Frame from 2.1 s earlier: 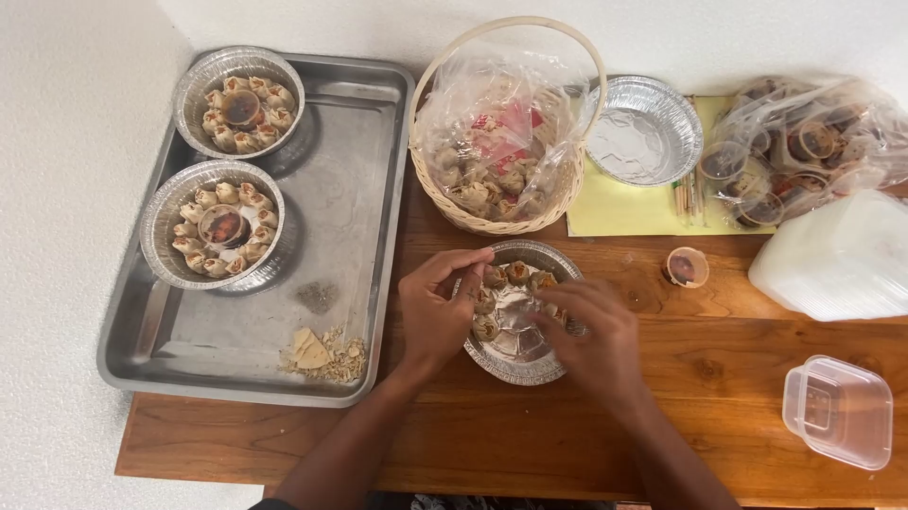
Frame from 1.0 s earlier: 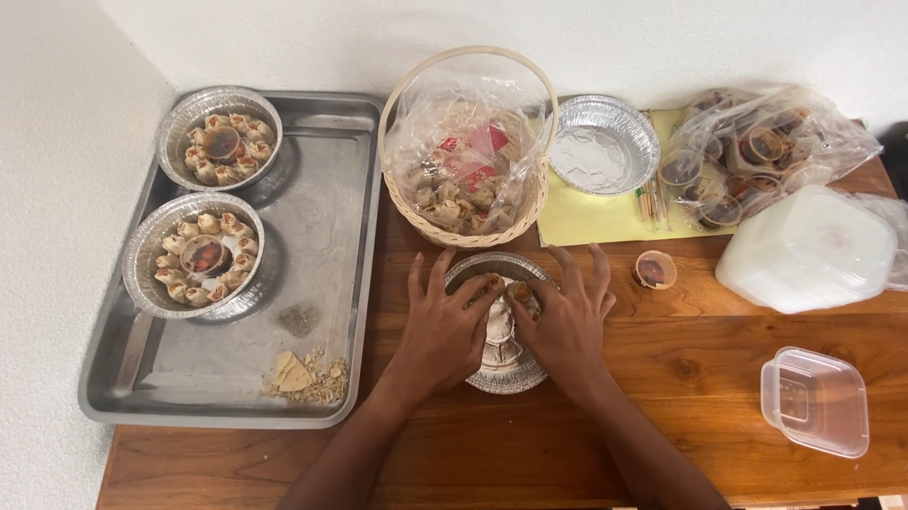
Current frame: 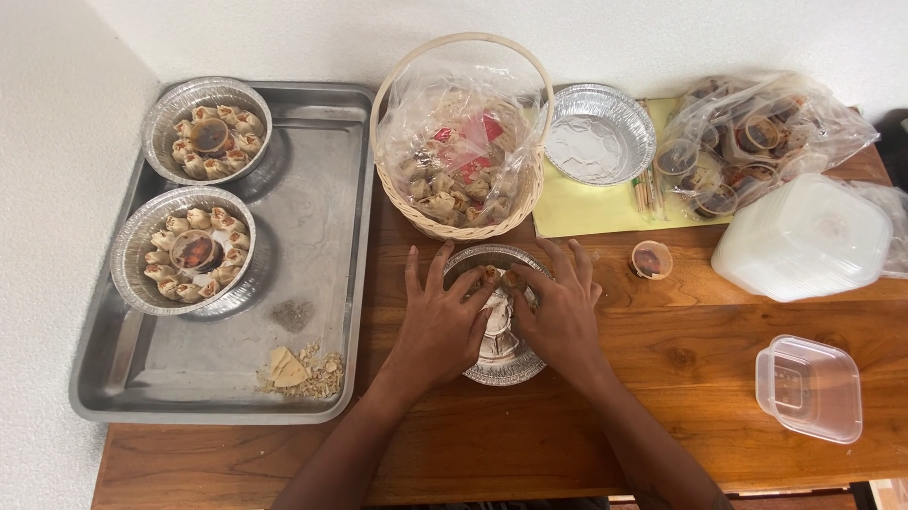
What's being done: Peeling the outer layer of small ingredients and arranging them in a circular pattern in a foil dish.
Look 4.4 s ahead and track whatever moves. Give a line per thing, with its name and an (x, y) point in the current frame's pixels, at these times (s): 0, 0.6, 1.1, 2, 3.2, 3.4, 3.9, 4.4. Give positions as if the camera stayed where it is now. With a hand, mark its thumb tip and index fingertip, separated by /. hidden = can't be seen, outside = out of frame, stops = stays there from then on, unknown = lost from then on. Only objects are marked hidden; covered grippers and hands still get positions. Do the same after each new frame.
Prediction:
left hand: (488, 310)/(493, 284) (513, 321)/(515, 289) (497, 301)/(498, 282) (451, 285)/(455, 272) (497, 320)/(498, 284) (501, 328)/(504, 294) (498, 306)/(502, 280) (502, 311)/(491, 287)
right hand: (514, 298)/(512, 273) (520, 314)/(530, 308) (501, 294)/(511, 297) (452, 159)/(448, 152) (509, 316)/(523, 269) (505, 337)/(517, 302) (509, 307)/(517, 277) (501, 309)/(509, 284)

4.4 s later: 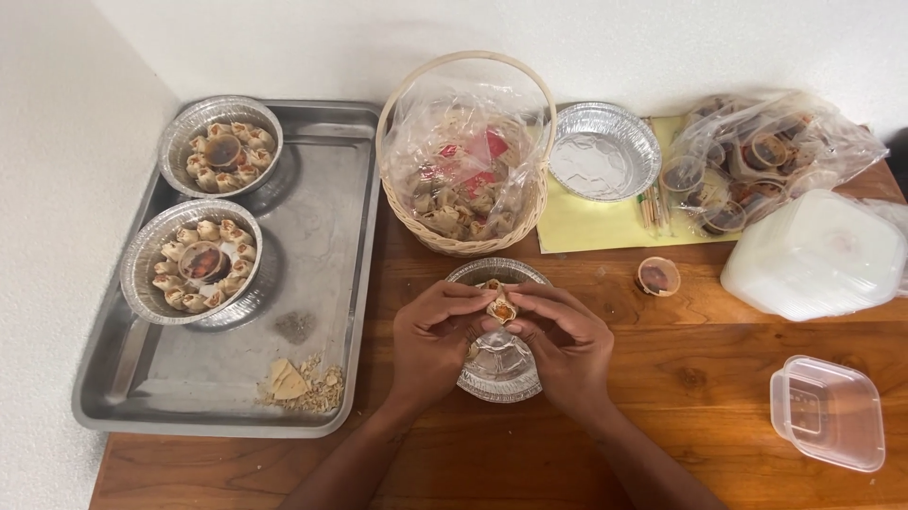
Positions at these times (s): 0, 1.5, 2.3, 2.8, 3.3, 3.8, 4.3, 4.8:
small dumpling with orange filling: (501, 309) (512, 322) stops
left hand: (505, 323)/(494, 298) (511, 331)/(500, 320) (506, 329)/(496, 308) (506, 328)/(502, 307) (510, 332)/(500, 300) (519, 343)/(505, 315) (514, 333)/(505, 315) (516, 333)/(508, 322)
right hand: (505, 320)/(512, 295) (507, 338)/(518, 310) (509, 334)/(516, 311) (508, 335)/(515, 314) (515, 330)/(517, 312) (510, 331)/(511, 316) (514, 330)/(519, 314) (512, 336)/(520, 319)

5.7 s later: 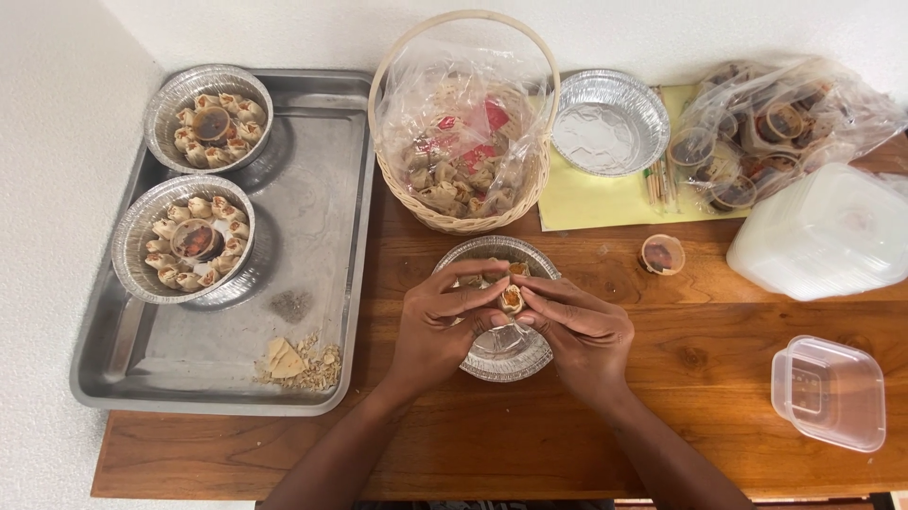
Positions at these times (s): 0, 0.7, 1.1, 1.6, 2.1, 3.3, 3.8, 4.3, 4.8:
left hand: (511, 313)/(507, 279) (504, 308)/(488, 267) (505, 308)/(498, 263) (503, 308)/(501, 286) (506, 320)/(503, 277) (510, 322)/(503, 283) (502, 318)/(496, 280) (506, 315)/(503, 280) (504, 300)/(506, 275)
right hand: (514, 315)/(521, 296) (506, 310)/(510, 295) (517, 308)/(513, 290) (505, 317)/(510, 295) (507, 318)/(512, 304) (512, 311)/(517, 293) (512, 314)/(519, 275) (512, 305)/(514, 284) (506, 313)/(516, 288)

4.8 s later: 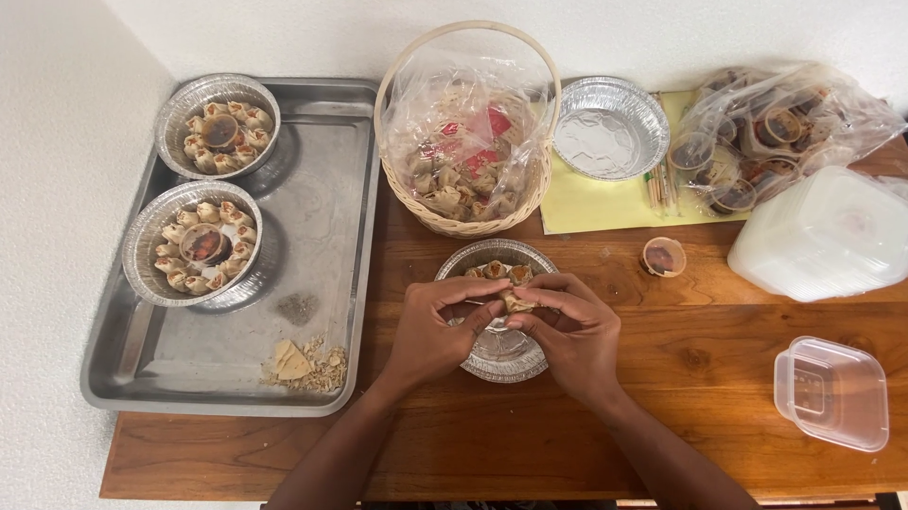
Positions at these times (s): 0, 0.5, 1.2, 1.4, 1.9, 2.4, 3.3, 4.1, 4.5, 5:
small dumpling with orange filling: (516, 299) (460, 265) (464, 269) (460, 263) hidden hidden (499, 292) (504, 293) (508, 301) (510, 302)
left hand: (506, 303)/(509, 279) (449, 259)/(451, 245) (450, 264)/(455, 249) (448, 260)/(448, 243) (415, 272)/(424, 246) (421, 263)/(415, 239) (499, 299)/(490, 261) (503, 313)/(497, 273) (514, 323)/(505, 280) (512, 318)/(501, 279)
right hand: (509, 317)/(518, 291) (518, 309)/(508, 293) (502, 333)/(509, 341) (519, 337)/(509, 351) (315, 316)/(302, 305) (246, 340)/(232, 332) (496, 306)/(505, 278) (521, 301)/(520, 277) (512, 313)/(513, 289) (518, 310)/(513, 280)

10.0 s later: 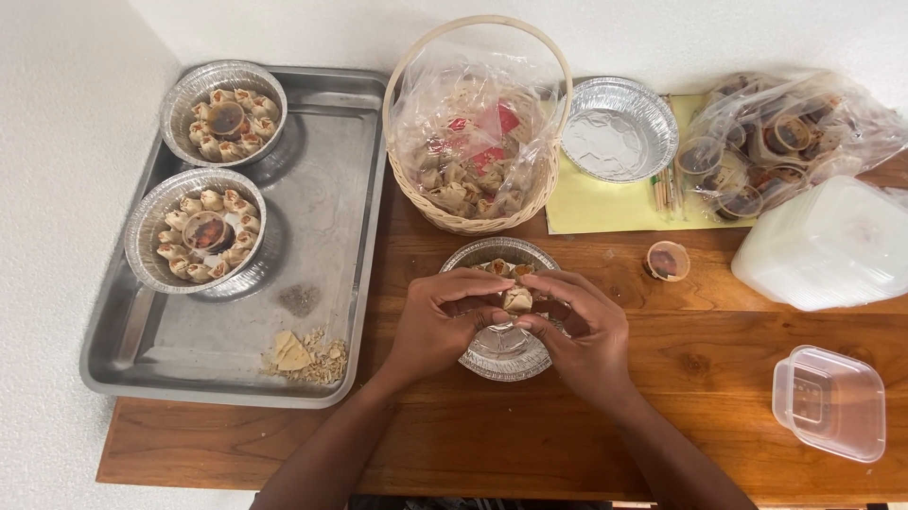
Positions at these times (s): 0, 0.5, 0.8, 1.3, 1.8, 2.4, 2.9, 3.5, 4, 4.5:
small dumpling with orange filling: (518, 299) (516, 298) (513, 297) (466, 256) (466, 254) (482, 271) (497, 286) (507, 293) stops
left hand: (514, 316)/(508, 279) (513, 315)/(511, 278) (512, 312)/(509, 273) (460, 266)/(463, 236) (459, 263)/(461, 237) (451, 266)/(453, 242) (496, 298)/(486, 279) (502, 303)/(495, 284) (503, 307)/(496, 282) (506, 314)/(499, 284)
right hand: (517, 315)/(528, 280) (516, 312)/(522, 279) (528, 306)/(537, 281) (524, 306)/(519, 303) (263, 343)/(251, 339) (407, 271)/(394, 236) (502, 298)/(508, 276) (515, 302)/(519, 274) (510, 308)/(516, 279) (510, 311)/(516, 281)

